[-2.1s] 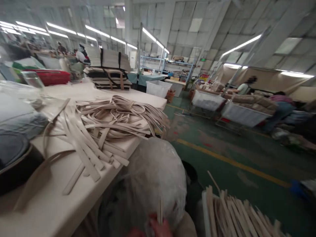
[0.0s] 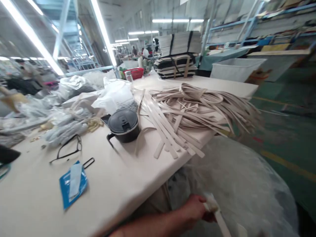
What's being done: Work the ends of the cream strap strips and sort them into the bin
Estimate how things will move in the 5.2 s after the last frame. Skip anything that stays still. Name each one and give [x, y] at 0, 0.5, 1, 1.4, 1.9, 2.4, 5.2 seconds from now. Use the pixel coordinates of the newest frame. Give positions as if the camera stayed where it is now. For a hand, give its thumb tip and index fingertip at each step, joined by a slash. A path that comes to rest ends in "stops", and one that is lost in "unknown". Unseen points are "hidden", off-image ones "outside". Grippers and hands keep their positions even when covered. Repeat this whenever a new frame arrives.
cream strap strip: [221, 221] [223, 223] [225, 226] outside outside outside [221, 236]

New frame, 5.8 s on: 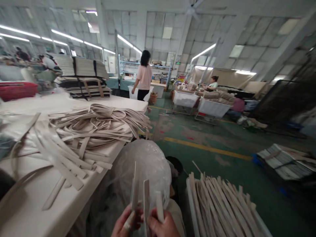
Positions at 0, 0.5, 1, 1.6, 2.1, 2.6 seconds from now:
cream strap strip: [146, 209] [143, 220] [129, 222] [145, 232] [159, 228] [162, 225]
cream strap strip: hidden [155, 200] [139, 214] [156, 215] [182, 213] [199, 210]
left hand: [133, 210]/[137, 203] [142, 226]/[147, 219] [130, 204]/[140, 207] outside unknown

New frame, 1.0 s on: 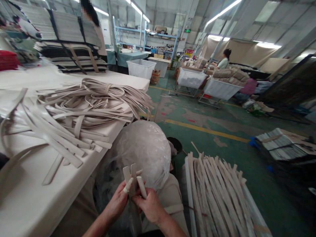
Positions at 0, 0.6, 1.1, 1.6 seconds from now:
cream strap strip: [132, 194] [147, 203] [161, 200] [163, 198]
cream strap strip: [142, 188] [159, 190] [183, 189] [200, 188]
left hand: [133, 180]/[142, 182] [154, 208]/[152, 213] unknown
right hand: [130, 196]/[134, 201] [151, 191]/[153, 200] [172, 192]/[170, 185] [189, 185]/[181, 181]

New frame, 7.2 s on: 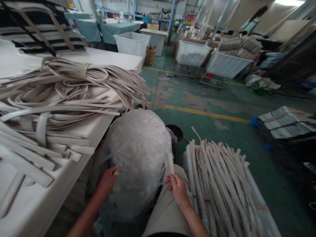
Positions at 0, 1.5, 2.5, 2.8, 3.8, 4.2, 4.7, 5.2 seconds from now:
cream strap strip: [171, 167] [146, 154] [133, 204] [128, 198] [140, 222] [140, 224] [148, 229] [143, 221]
left hand: [123, 168]/[122, 172] [128, 198]/[128, 203] [131, 194]/[130, 197] [135, 197]/[139, 201] [123, 216]/[136, 202] [121, 221]/[135, 203] [123, 203]/[130, 196] [120, 211]/[128, 198]
right hand: [171, 173]/[167, 178] [142, 168]/[138, 181] [137, 217]/[136, 220] [142, 213]/[136, 193] [158, 232]/[145, 203] [158, 232]/[146, 206] outside/[163, 235] outside/[161, 232]

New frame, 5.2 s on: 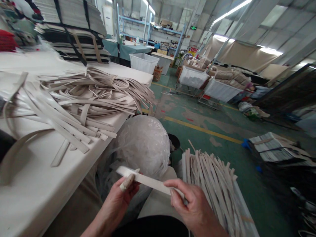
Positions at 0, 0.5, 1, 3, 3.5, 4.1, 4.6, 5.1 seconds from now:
cream strap strip: [150, 182] [155, 192] [144, 189] [137, 175] [140, 174] [130, 172] [140, 173] [138, 181]
left hand: [135, 174]/[138, 172] [140, 177]/[142, 176] [143, 182]/[146, 182] [127, 164]/[133, 163] [136, 173]/[138, 167] [126, 164]/[134, 165] [143, 175]/[144, 187] [139, 173]/[143, 187]
right hand: [171, 191]/[162, 188] [168, 212]/[166, 209] [151, 201]/[153, 200] unknown

